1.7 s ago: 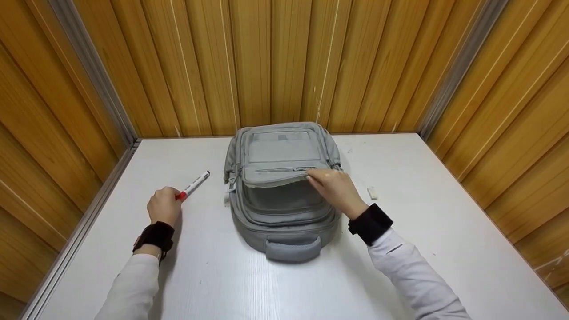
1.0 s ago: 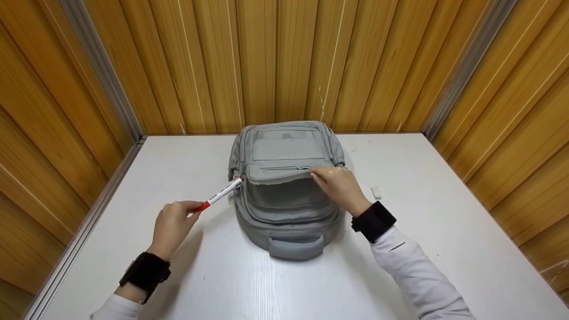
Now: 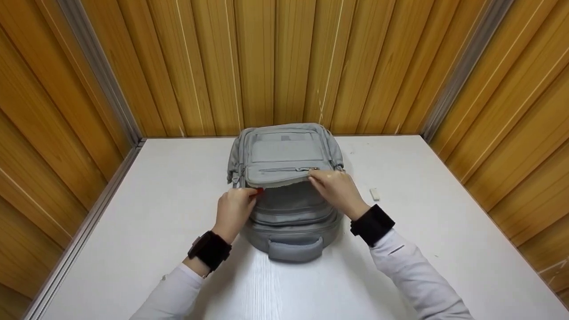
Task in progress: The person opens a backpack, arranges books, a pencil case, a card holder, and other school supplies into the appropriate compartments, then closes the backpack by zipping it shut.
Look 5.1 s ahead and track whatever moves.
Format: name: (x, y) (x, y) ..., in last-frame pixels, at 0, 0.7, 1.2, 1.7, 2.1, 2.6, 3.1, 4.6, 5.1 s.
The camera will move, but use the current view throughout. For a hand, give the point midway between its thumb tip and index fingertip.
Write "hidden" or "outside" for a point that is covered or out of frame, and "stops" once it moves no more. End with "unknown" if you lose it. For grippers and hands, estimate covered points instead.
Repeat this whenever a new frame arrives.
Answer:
small white eraser: (374, 194) (374, 194) (374, 194) (374, 194) (374, 194) (374, 194) hidden (360, 192) (329, 191)
left hand: (262, 199) (273, 188) (269, 191) (262, 195) (272, 190) (277, 188) stops
right hand: (313, 179) (314, 181) (314, 183) (314, 184) (314, 186) (314, 186) (347, 186) (364, 196) (337, 197)

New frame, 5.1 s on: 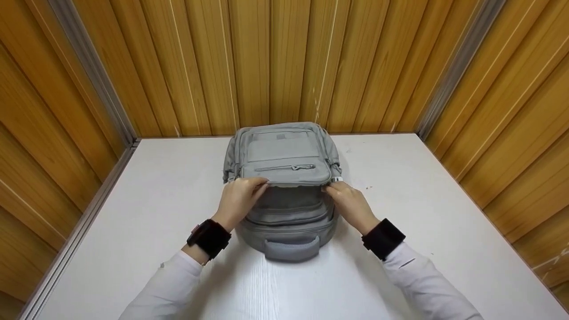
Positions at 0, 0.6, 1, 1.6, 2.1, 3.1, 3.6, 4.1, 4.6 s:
left hand: (273, 187) (272, 186) (272, 186) (271, 189) (271, 195) (249, 187) (244, 175) (243, 177) (241, 190)
right hand: (333, 196) (308, 193) (295, 189) (318, 191) (328, 187) (309, 203) stops

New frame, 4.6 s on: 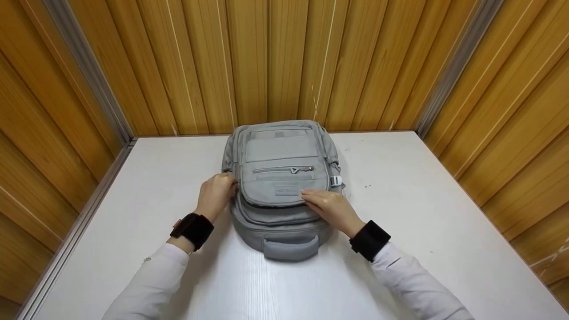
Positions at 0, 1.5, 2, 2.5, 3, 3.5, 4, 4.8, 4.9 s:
left hand: (239, 189) (289, 218) (290, 218) (279, 207) (275, 213) (273, 211) (269, 213) (274, 214) (274, 213)
right hand: (308, 203) (308, 203) (308, 203) (308, 204) (302, 210) (293, 216) (303, 219) (338, 207) (341, 202)

